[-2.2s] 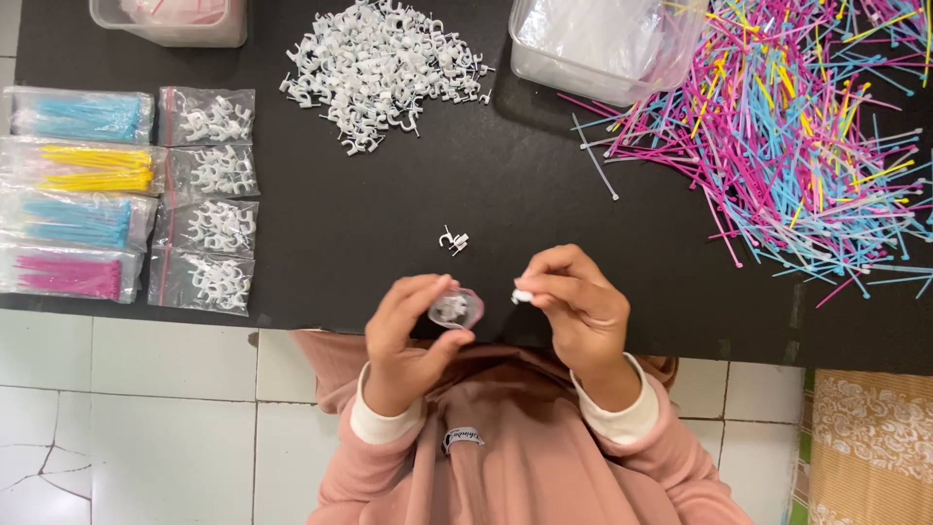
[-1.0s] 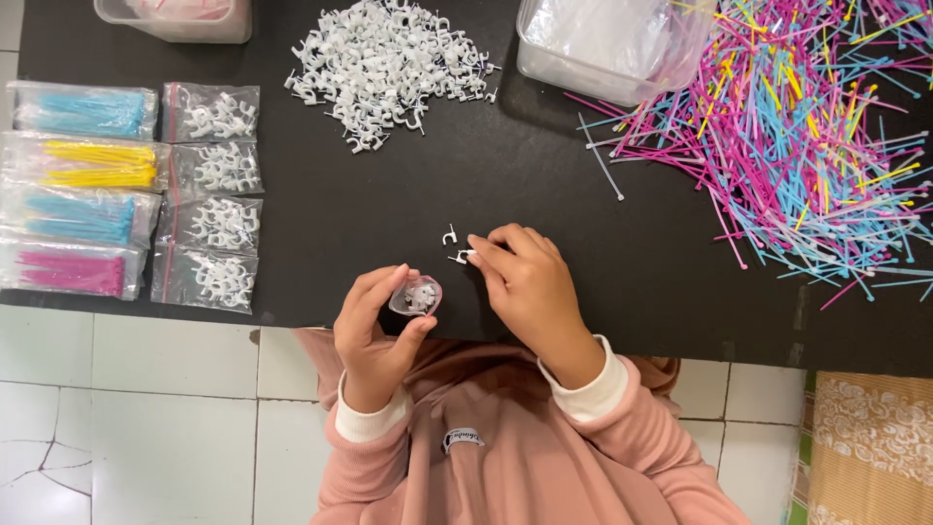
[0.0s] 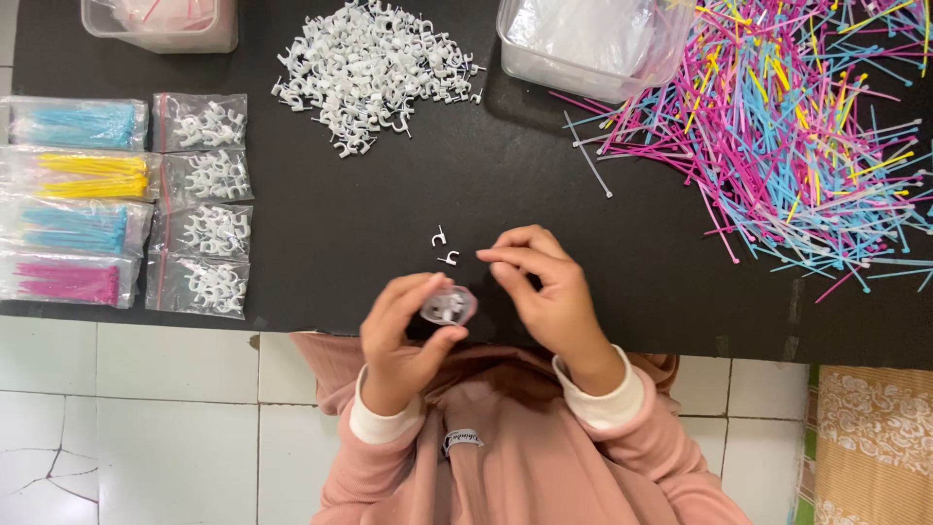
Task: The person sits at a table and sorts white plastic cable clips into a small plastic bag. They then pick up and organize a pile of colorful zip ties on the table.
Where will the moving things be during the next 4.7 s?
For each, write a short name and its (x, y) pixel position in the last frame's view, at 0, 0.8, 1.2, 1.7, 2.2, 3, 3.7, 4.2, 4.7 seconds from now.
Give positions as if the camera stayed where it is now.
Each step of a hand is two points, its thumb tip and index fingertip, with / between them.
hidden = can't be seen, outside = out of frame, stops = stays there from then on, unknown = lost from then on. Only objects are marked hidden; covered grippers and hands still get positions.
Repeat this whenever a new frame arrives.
small clear zip bag of clips: (449, 305) (433, 304) (493, 326) (403, 298) (407, 297) (505, 321) (475, 293) (492, 288) (493, 302)
white cable clip: (449, 258) (514, 294) (504, 328) hidden hidden hidden hidden hidden hidden
white cable clip: (437, 238) (437, 238) (437, 238) (437, 238) (453, 242) (536, 330) hidden hidden hidden
left hand: (465, 331)/(439, 280) (452, 328)/(421, 276) (511, 350)/(491, 298) (423, 317)/(392, 272) (425, 315)/(394, 271) (521, 344)/(503, 291) (484, 329)/(431, 256) (498, 306)/(480, 280) (493, 308)/(479, 295)
right hand: (495, 265)/(480, 255) (509, 307)/(522, 288) (506, 335)/(502, 313) (442, 253)/(458, 239) (456, 242)/(460, 242) (548, 326)/(533, 321) (476, 311)/(480, 283) (492, 308)/(486, 280) (499, 315)/(495, 286)

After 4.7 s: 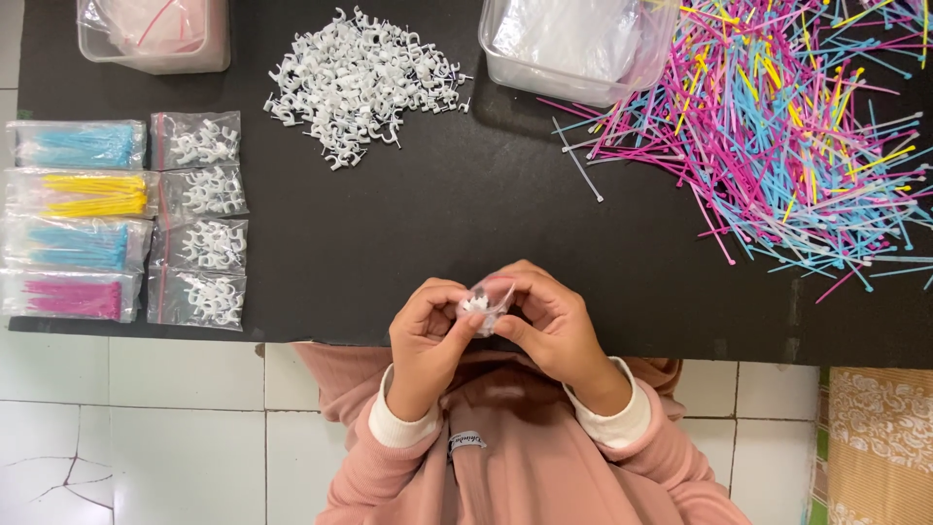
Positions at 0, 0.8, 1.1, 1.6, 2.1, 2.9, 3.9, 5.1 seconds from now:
small clear zip bag of clips: (483, 308) (495, 329) (495, 327) (499, 321) (437, 290) (376, 301) (202, 327) (120, 345)
left hand: (484, 313)/(470, 301) (480, 311)/(483, 308) (471, 313)/(482, 313) (495, 311)/(495, 314) (388, 281)/(392, 268) (434, 308)/(408, 270) (309, 323)/(302, 319) (247, 329)/(238, 318)
right hand: (487, 321)/(484, 291) (500, 306)/(496, 306) (495, 308)/(494, 314) (502, 299)/(498, 316) (468, 320)/(471, 290) (432, 312)/(434, 290) (316, 330)/(320, 298) (234, 333)/(234, 321)

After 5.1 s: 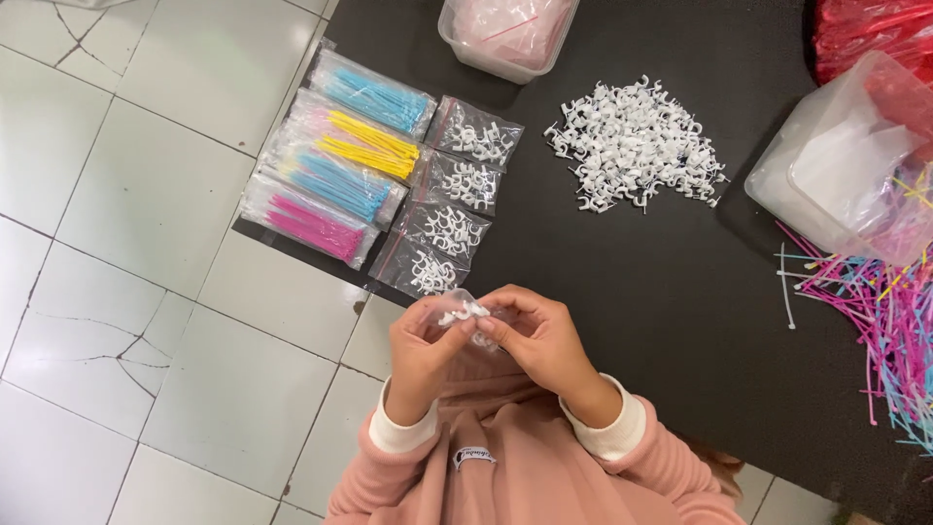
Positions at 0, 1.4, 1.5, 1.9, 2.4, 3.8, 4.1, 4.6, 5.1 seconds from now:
small clear zip bag of clips: (461, 318) (398, 259) (396, 257) (408, 253) (424, 254) (458, 264) stops
left hand: (478, 320)/(466, 305) (422, 302)/(411, 267) (433, 305)/(420, 263) (433, 301)/(421, 258) (438, 293)/(426, 255) (795, 371)/(808, 352) (845, 351)/(862, 338) (850, 316)/(871, 305) (857, 335)/(893, 313)
right hand: (478, 322)/(477, 310) (426, 292)/(409, 265) (434, 302)/(413, 262) (445, 304)/(424, 262) (450, 305)/(431, 263) (803, 380)/(785, 374) (906, 365)/(888, 354) (874, 339)/(873, 334) (919, 309)/outside

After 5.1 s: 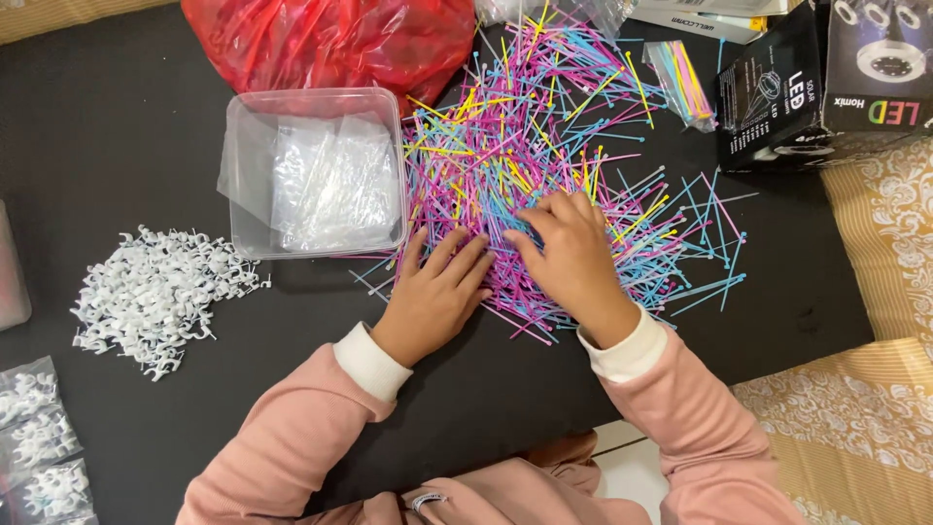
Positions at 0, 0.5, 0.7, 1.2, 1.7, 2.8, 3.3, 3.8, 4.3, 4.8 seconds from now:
blue zip tie: hidden hidden (519, 221) (573, 203) (440, 315) (440, 315) (425, 353) (420, 375) (437, 376) (437, 376)
left hand: (488, 288)/(492, 254) (483, 282)/(482, 257) (482, 280)/(481, 259) (468, 268)/(472, 255) (395, 270)/(415, 251) (412, 337)/(404, 340) (405, 358)/(402, 364) (395, 386)/(388, 389) (413, 360)/(407, 354) (405, 319)/(410, 307)
right hand: (509, 235)/(519, 218) (507, 232)/(514, 226) (522, 227)/(527, 225) (575, 202)/(573, 212) (488, 257)/(483, 237) (468, 284)/(472, 275) (435, 343)/(445, 344) (427, 362)/(440, 362) (436, 280)/(430, 276) (435, 298)/(433, 302)

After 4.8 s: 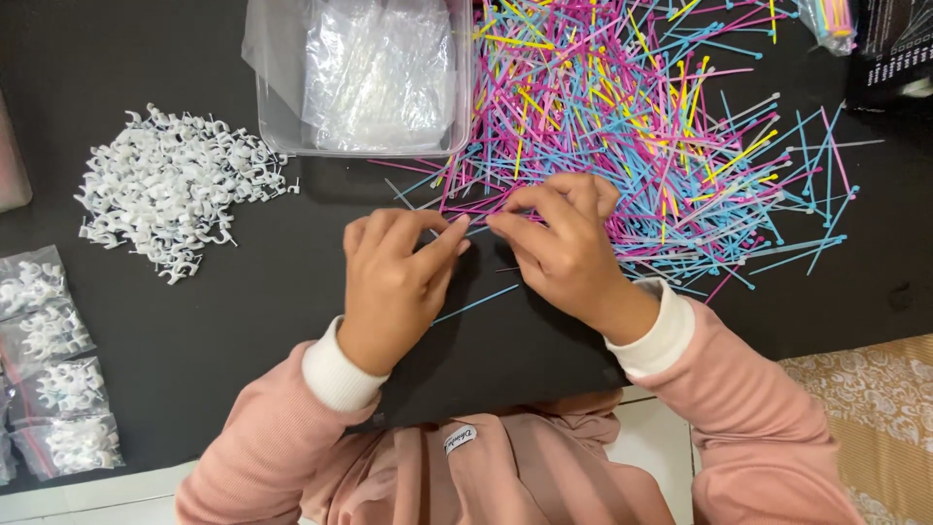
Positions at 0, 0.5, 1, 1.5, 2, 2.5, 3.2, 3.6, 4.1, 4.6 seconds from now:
blue zip tie: (478, 229) (460, 305) (473, 305) stops
blue zip tie: hidden hidden hidden hidden (593, 168) (546, 215) (453, 318) (482, 319) stops
left hand: (461, 242)/(468, 228) (434, 316)/(440, 321) (468, 295)/(464, 286) (582, 182)/(584, 178) (592, 176)/(609, 166) (553, 229)/(564, 221) (439, 322)/(436, 323) (549, 242)/(541, 236) (590, 190)/(585, 183) (618, 177)/(633, 172)
right hand: (498, 221)/(494, 225) (482, 294)/(481, 303) (566, 242)/(541, 232) (616, 200)/(616, 199) (611, 193)/(615, 185) (572, 221)/(568, 215) (476, 321)/(480, 323) (643, 188)/(641, 188) (616, 209)/(619, 194) (610, 190)/(618, 151)

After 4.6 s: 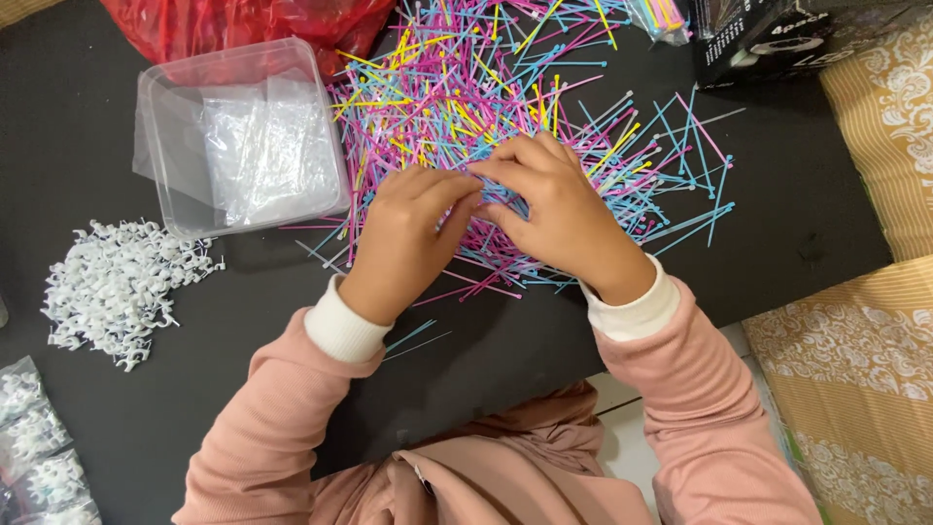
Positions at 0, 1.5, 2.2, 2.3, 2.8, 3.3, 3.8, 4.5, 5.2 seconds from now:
blue zip tie: (478, 190) (399, 339) stops
blue zip tie: hidden hidden (415, 204) (415, 207) (375, 316) (361, 360) (392, 352) stops
blue zip tie: hidden hidden hidden hidden hidden hidden hidden (399, 196) (353, 297)
left hand: (473, 196)/(481, 189) (385, 245)/(377, 247) (406, 211)/(406, 210) (414, 214)/(411, 212) (386, 329)/(377, 301) (365, 366)/(362, 354) (346, 225)/(343, 220) (336, 231)/(330, 215) (365, 306)/(361, 295)
right hand: (476, 208)/(472, 173) (442, 214)/(437, 213) (423, 207)/(427, 198) (418, 210)/(417, 198) (411, 301)/(381, 310) (366, 364)/(365, 355) (388, 212)/(380, 203) (398, 200)/(404, 202) (374, 292)/(346, 309)

